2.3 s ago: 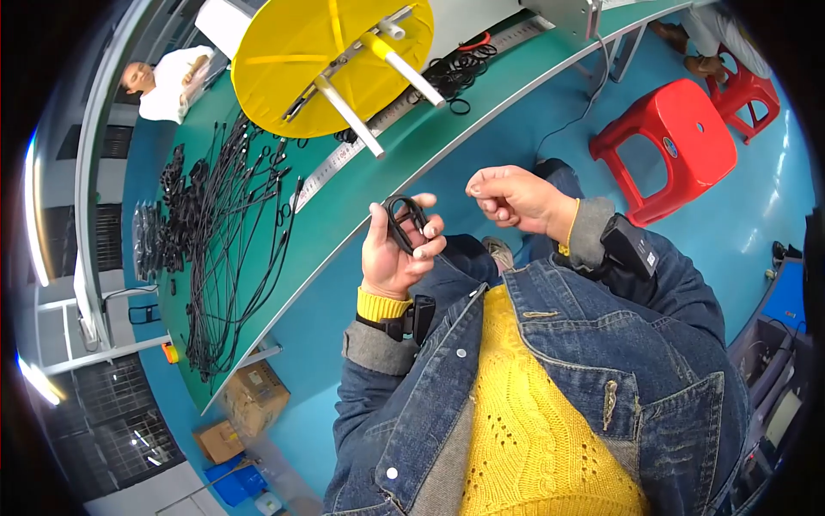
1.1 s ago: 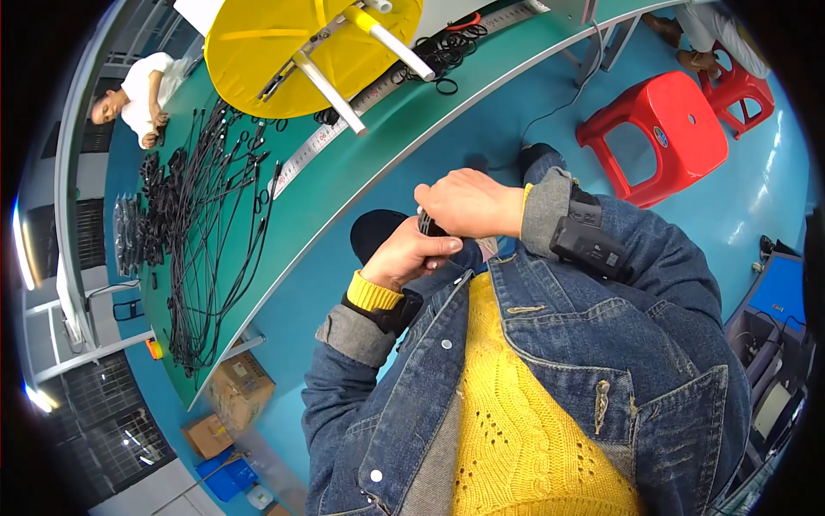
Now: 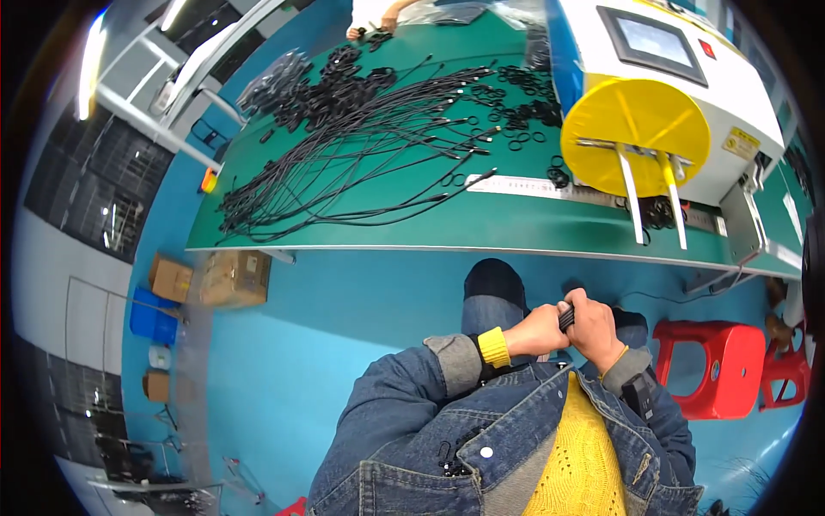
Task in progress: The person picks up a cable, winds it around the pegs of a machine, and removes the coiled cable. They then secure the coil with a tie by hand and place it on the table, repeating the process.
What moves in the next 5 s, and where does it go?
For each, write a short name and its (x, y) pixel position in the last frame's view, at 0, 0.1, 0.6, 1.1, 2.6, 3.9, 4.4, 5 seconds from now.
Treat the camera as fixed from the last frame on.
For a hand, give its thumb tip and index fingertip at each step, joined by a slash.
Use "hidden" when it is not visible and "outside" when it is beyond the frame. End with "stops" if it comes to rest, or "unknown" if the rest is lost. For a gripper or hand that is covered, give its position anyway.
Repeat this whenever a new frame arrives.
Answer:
black cable: (566, 317) (562, 314) (474, 175) (375, 64) hidden hidden hidden hidden
black cable: hidden hidden hidden hidden (423, 287) (632, 173) (626, 163) (612, 165)
left hand: (565, 338)/(560, 333) (564, 333)/(559, 328) (553, 325)/(550, 322) (383, 107)/(385, 113) (396, 280)/(405, 266) (620, 177)/(620, 169) (608, 164)/(606, 160) (593, 169)/(595, 155)
right hand: (566, 318)/(569, 303) (565, 316)/(569, 302) (542, 305)/(556, 302) (559, 342)/(562, 346) (569, 333)/(580, 269) (669, 209)/(680, 194) (658, 202)/(661, 205) (659, 291)/(659, 296)

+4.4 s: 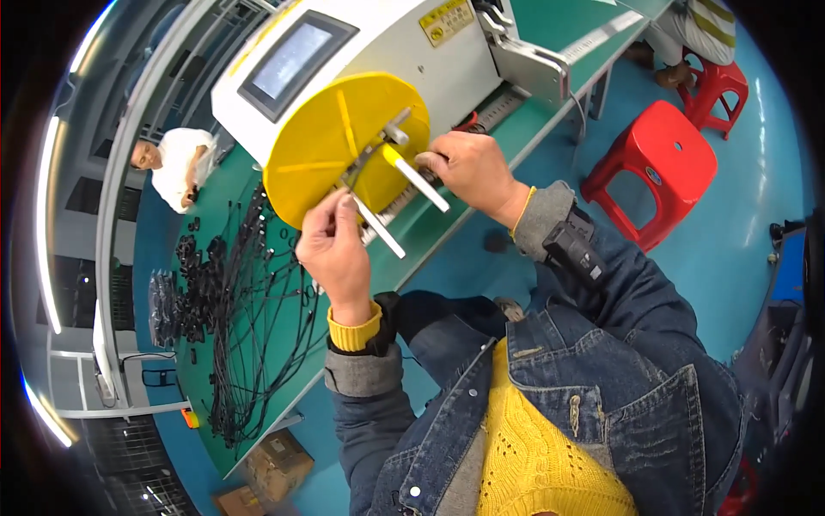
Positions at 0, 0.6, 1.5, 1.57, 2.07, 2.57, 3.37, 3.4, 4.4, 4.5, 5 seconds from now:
black cable: (357, 174) (343, 195) (381, 187) (381, 184) (391, 185) (402, 191) (429, 208) (440, 218) (464, 307) (471, 317) (473, 319)
left hand: (343, 197)/(342, 192) (333, 219)/(324, 206) (377, 230)/(359, 209) (382, 225)/(364, 203) (376, 217)/(331, 176) (389, 219)/(343, 177) (430, 227)/(407, 212) (444, 240)/(421, 225) (483, 290)/(488, 305) (492, 301)/(493, 315) (491, 305)/(494, 321)
right hand: (424, 156)/(432, 152) (510, 206)/(519, 205) (468, 213)/(472, 209) (452, 213)/(456, 207) (419, 196)/(405, 127) (423, 214)/(386, 133) (436, 209)/(433, 177) (443, 217)/(440, 185) (472, 289)/(472, 274) (475, 294)/(475, 281) (478, 301)/(480, 289)

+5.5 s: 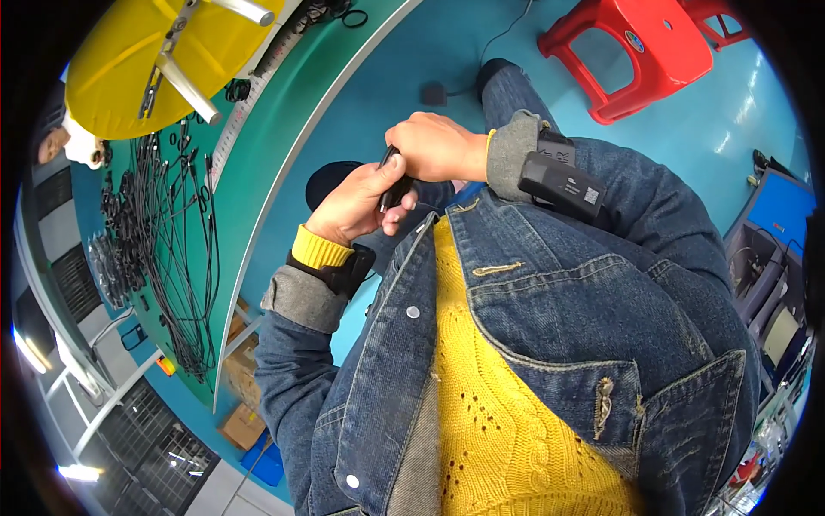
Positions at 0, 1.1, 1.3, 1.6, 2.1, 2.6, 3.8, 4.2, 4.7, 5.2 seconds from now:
black cable: (393, 183) (397, 181) (391, 170) (397, 166) (395, 166) (400, 164) (353, 178) (356, 179) (357, 179) (401, 187)
black elastic tie: hidden hidden hidden hidden hidden hidden hidden (379, 162) (398, 187) (392, 197)
left hand: (405, 159)/(413, 191) (422, 205)/(422, 204) (414, 183)/(417, 181) (404, 183)/(394, 174) (394, 178)/(391, 178) (410, 174)/(405, 169) (382, 170)/(382, 175) (377, 167)/(377, 160) (377, 172)/(374, 173) (425, 188)/(400, 168)
right hand: (403, 165)/(403, 154) (409, 168)/(416, 167) (405, 160)/(412, 159) (412, 151)/(417, 149) (412, 154)/(421, 148) (412, 150)/(418, 140) (368, 49)/(376, 43) (383, 163)/(393, 172) (408, 187)/(405, 198) (408, 207)/(368, 168)

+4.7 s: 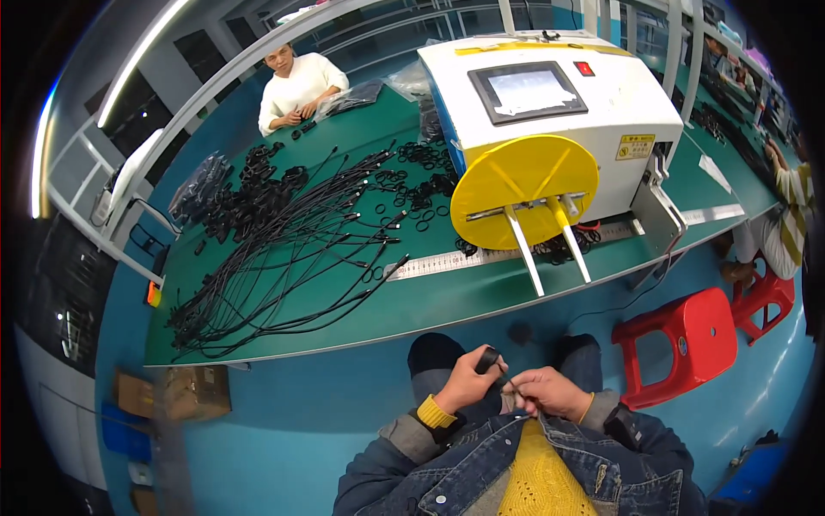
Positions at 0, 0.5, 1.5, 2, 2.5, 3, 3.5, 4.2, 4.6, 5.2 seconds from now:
black cable: (487, 361) (511, 384) (500, 356) (366, 271) (283, 214) hidden hidden hidden hidden hidden
black cable: hidden hidden hidden hidden hidden (313, 234) (239, 273) (504, 378) (542, 254) (512, 213)
left hand: (503, 366)/(500, 366) (519, 394)/(512, 373) (486, 366)/(521, 347) (511, 378)/(503, 372) (301, 233)/(286, 228) (308, 230)/(299, 232) (234, 193)/(241, 195) (481, 385)/(489, 380) (522, 271)/(523, 261) (493, 231)/(493, 220)
right hand: (518, 387)/(508, 392) (512, 397)/(508, 361) (536, 313)/(525, 328) (479, 368)/(497, 361) (505, 379)/(512, 387) (522, 389)/(527, 394) (503, 390)/(507, 391) (567, 362)/(559, 340) (606, 277)/(612, 261) (575, 248)/(578, 244)

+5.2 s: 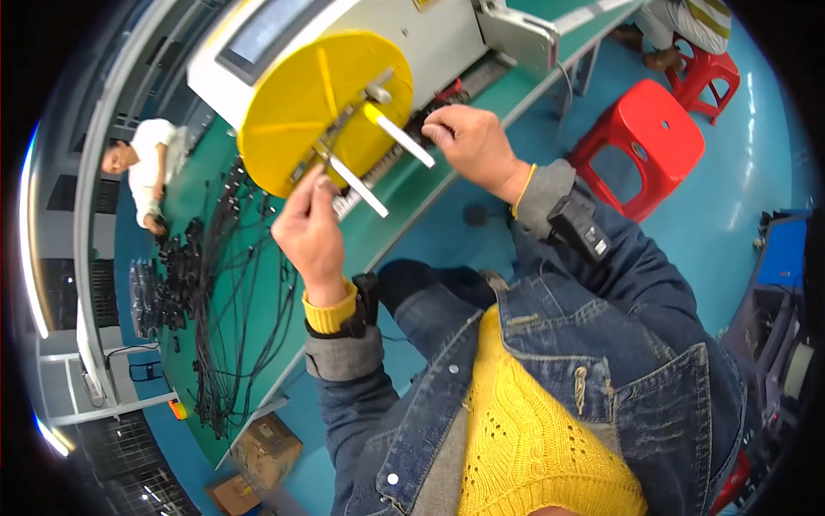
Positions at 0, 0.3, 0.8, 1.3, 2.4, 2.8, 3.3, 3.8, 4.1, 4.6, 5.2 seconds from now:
black cable: (330, 144) (326, 138) (342, 157) (367, 156) (364, 158) (372, 141) (411, 165) (435, 261) (446, 282) (447, 282) (458, 291)
left hand: (322, 177)/(318, 165) (317, 180)/(315, 166) (321, 208)/(312, 194) (347, 198)/(332, 174) (356, 186)/(320, 156) (370, 165)/(339, 141) (420, 195)/(393, 195) (404, 234)/(426, 238) (464, 267)/(473, 279) (473, 287)/(469, 290) (477, 301)/(474, 302)
right hand: (429, 125)/(431, 119) (505, 160)/(506, 158) (506, 190)/(506, 187) (489, 181)/(489, 178) (398, 167)/(385, 89) (393, 172)/(369, 101) (412, 183)/(413, 148) (442, 243)/(445, 229) (453, 263)/(454, 252) (451, 272)/(452, 264) (469, 286)/(467, 267)

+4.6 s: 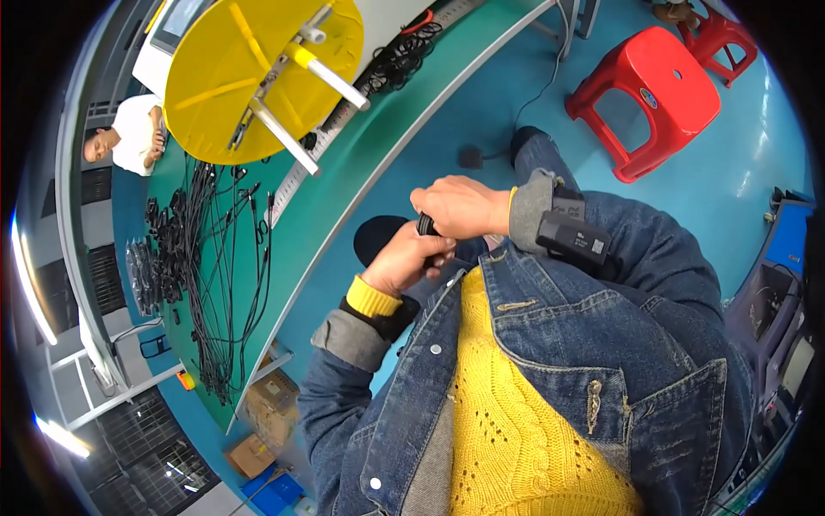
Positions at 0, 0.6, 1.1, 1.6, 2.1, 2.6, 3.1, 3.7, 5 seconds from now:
black cable: (427, 232) (439, 242) (434, 223) (429, 204) (403, 179) (404, 201) (407, 216) (418, 226) (418, 221)
left hand: (454, 239)/(450, 242) (461, 253)/(457, 255) (474, 221)/(470, 221) (455, 207)/(455, 212) (427, 172)/(430, 175) (431, 206)/(431, 208) (413, 215)/(435, 211) (373, 195)/(442, 224) (397, 214)/(436, 205)
right hand: (432, 222)/(433, 212) (452, 236)/(451, 216) (426, 216)/(450, 198) (441, 33)/(445, 26) (432, 165)/(436, 177) (444, 188)/(436, 191) (429, 225)/(426, 217) (422, 192)/(415, 211) (402, 172)/(434, 192)

